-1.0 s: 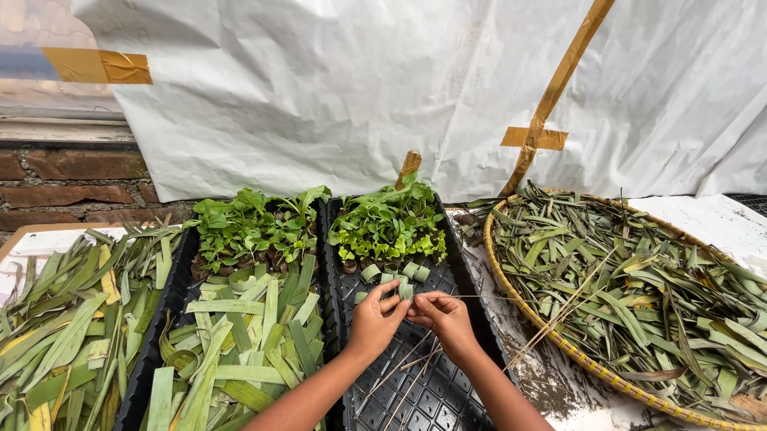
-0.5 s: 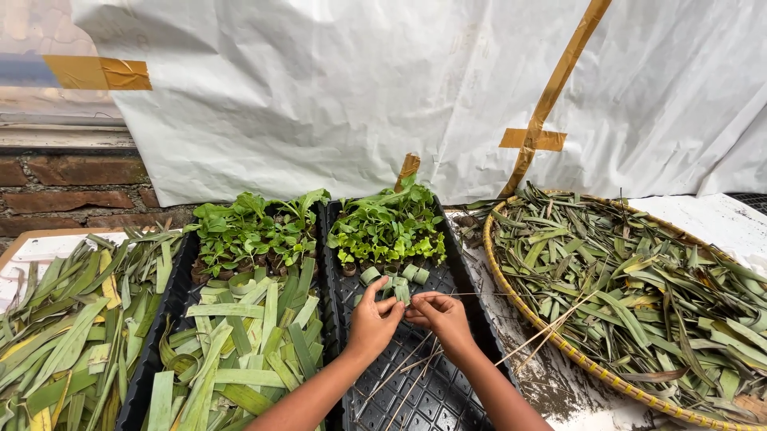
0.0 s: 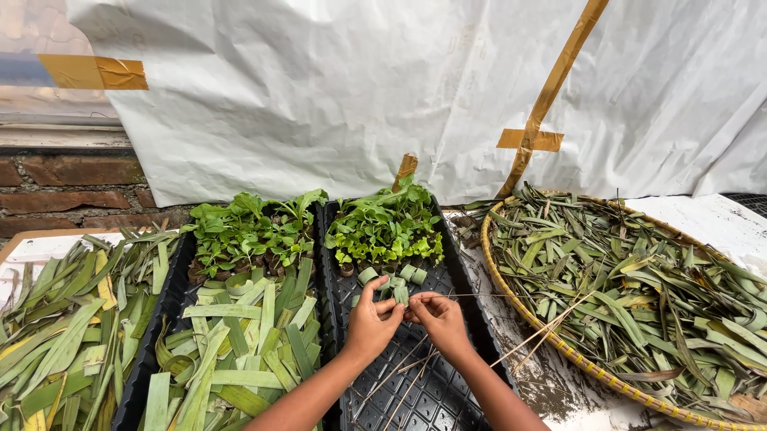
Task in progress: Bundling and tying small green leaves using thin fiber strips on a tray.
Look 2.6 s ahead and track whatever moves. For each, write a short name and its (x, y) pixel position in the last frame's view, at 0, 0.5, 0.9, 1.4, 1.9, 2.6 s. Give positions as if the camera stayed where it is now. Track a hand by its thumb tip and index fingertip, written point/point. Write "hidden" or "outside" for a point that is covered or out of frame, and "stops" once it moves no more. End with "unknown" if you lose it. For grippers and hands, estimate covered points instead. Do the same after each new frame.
thin brown fiber stick: (458, 295) (458, 297) (461, 291) (463, 292) (465, 309) (462, 284)
right hand: (410, 302)/(408, 303) (408, 308)/(407, 308) (414, 301)/(412, 303) (415, 302)/(414, 303) (409, 305)/(407, 303) (420, 299)/(419, 290)

